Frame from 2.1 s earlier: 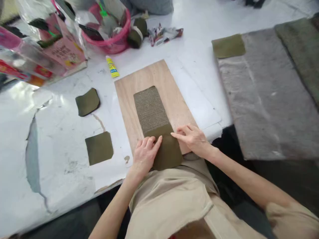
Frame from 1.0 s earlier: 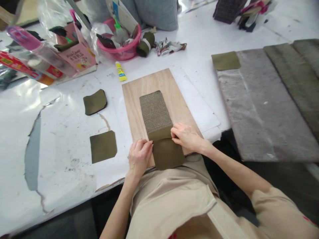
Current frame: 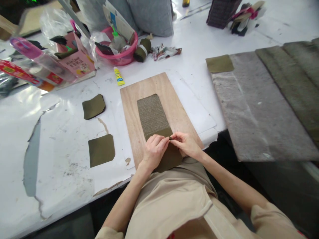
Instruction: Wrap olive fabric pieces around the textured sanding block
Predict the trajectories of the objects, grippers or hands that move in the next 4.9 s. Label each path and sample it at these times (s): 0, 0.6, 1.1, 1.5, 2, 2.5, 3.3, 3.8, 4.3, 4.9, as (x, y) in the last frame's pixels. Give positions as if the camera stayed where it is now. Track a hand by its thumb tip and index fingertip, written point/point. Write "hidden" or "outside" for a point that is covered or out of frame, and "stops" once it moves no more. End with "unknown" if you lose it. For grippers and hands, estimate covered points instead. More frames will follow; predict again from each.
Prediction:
olive fabric piece: (169, 157) (169, 158) (169, 157) (169, 156) (169, 156) (169, 155) (170, 156) (168, 157) (165, 159) (160, 158)
left hand: (168, 142)/(169, 140) (165, 141)/(166, 142) (164, 144)/(167, 142) (164, 145)/(168, 140) (164, 145)/(169, 139) (164, 145)/(169, 138) (165, 147)/(172, 137) (161, 160)/(166, 153) (160, 146)/(163, 141) (151, 150)/(151, 145)
right hand: (171, 141)/(170, 141) (169, 143)/(170, 145) (174, 138)/(173, 137) (174, 138)/(171, 139) (174, 138)/(172, 139) (176, 137)/(172, 136) (177, 135)/(172, 135) (168, 140)/(168, 139) (167, 141)/(169, 143) (164, 140)/(160, 142)

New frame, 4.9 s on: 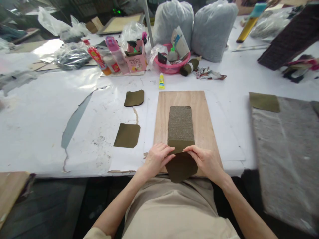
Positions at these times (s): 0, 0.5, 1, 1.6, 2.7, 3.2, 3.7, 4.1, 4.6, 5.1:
olive fabric piece: (181, 167) (141, 136) (133, 134) (130, 136) stops
olive fabric piece: (180, 145) (180, 145) (180, 145) (180, 145) (182, 156) (180, 157) stops
left hand: (174, 155)/(174, 151) (126, 132)/(128, 132) (118, 131)/(119, 132) (118, 133)/(118, 132) (178, 144)/(177, 144) (173, 141)/(174, 141) (170, 142)/(174, 141) (170, 143)/(174, 141) stops
right hand: (191, 152)/(186, 152) (188, 150)/(187, 146) (185, 146)/(186, 143) (186, 146)/(185, 142) (191, 144)/(191, 137) (183, 141)/(180, 141) (185, 142)/(177, 140) (184, 141)/(177, 140) (183, 143)/(176, 141) (181, 144)/(177, 142)

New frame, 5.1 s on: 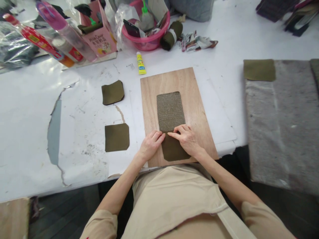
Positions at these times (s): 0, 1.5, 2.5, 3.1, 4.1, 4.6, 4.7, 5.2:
left hand: (161, 139)/(165, 135) (166, 140)/(171, 133) (169, 140)/(177, 133) (170, 140)/(178, 133) (171, 141)/(177, 136) stops
right hand: (173, 136)/(169, 134) (182, 133)/(177, 132) (188, 133)/(182, 132) (189, 132)/(183, 132) (188, 133)/(185, 130) (182, 133)/(181, 134) (181, 132)/(181, 134) (185, 131)/(182, 131)

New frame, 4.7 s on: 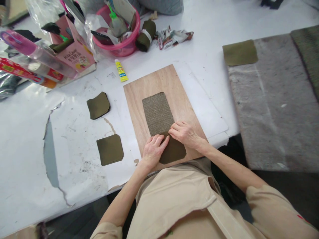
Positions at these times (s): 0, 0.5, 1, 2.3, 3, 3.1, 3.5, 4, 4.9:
left hand: (164, 144)/(168, 137) (164, 144)/(168, 137) (163, 144)/(167, 138) (161, 144)/(166, 135) (162, 143)/(169, 135) (162, 143)/(169, 135) (163, 142)/(170, 134) (164, 141)/(172, 133) (166, 141)/(173, 132)
right hand: (171, 133)/(172, 134) (174, 131)/(170, 131) (168, 134)/(168, 135) (172, 135)/(168, 135) (176, 132)/(173, 134) (176, 132)/(173, 133) (179, 131)/(176, 132) stops

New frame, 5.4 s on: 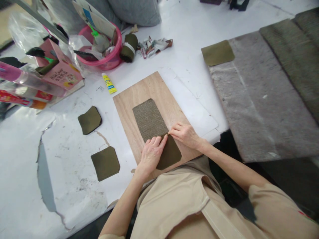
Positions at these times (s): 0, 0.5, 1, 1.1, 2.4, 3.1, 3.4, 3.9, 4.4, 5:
olive fabric piece: (169, 153) (170, 153) (170, 151) (169, 151) (165, 154) (166, 154) (166, 154) (170, 155) (108, 162) (111, 159)
left hand: (161, 145)/(167, 136) (162, 144)/(168, 134) (160, 147)/(164, 137) (157, 148)/(161, 138) (147, 153)/(146, 154) (155, 145)/(155, 147) (154, 146)/(154, 147) (159, 146)/(159, 147) (87, 167)/(94, 163) (93, 166)/(94, 163)
right hand: (172, 134)/(170, 134) (173, 132)/(170, 133) (172, 136)/(167, 135) (173, 136)/(167, 135) (166, 138)/(167, 141) (168, 138)/(167, 139) (167, 138)/(166, 137) (165, 138)/(168, 137) (163, 137)/(169, 133) (163, 136)/(167, 135)

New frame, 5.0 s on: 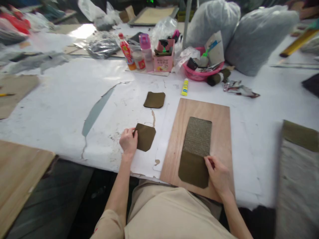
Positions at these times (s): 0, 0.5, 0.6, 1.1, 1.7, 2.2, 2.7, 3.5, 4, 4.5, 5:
olive fabric piece: (193, 169) (193, 169) (193, 169) (195, 171) (198, 171) stops
left hand: (135, 132)/(135, 130) (137, 133)/(136, 130) (136, 132)/(135, 129) (191, 158)/(193, 155) (189, 156)/(187, 154) (188, 153)/(187, 152) (185, 153)/(188, 154) (183, 154)/(188, 154) (180, 155)/(186, 153) (186, 158)/(192, 155) (182, 158)/(185, 156)
right hand: (207, 160)/(205, 161) (198, 159)/(196, 156) (197, 158)/(195, 157) (197, 159)/(195, 160) (207, 162)/(209, 158) (201, 158)/(198, 157) (201, 158)/(194, 155) (200, 158)/(193, 155) stops

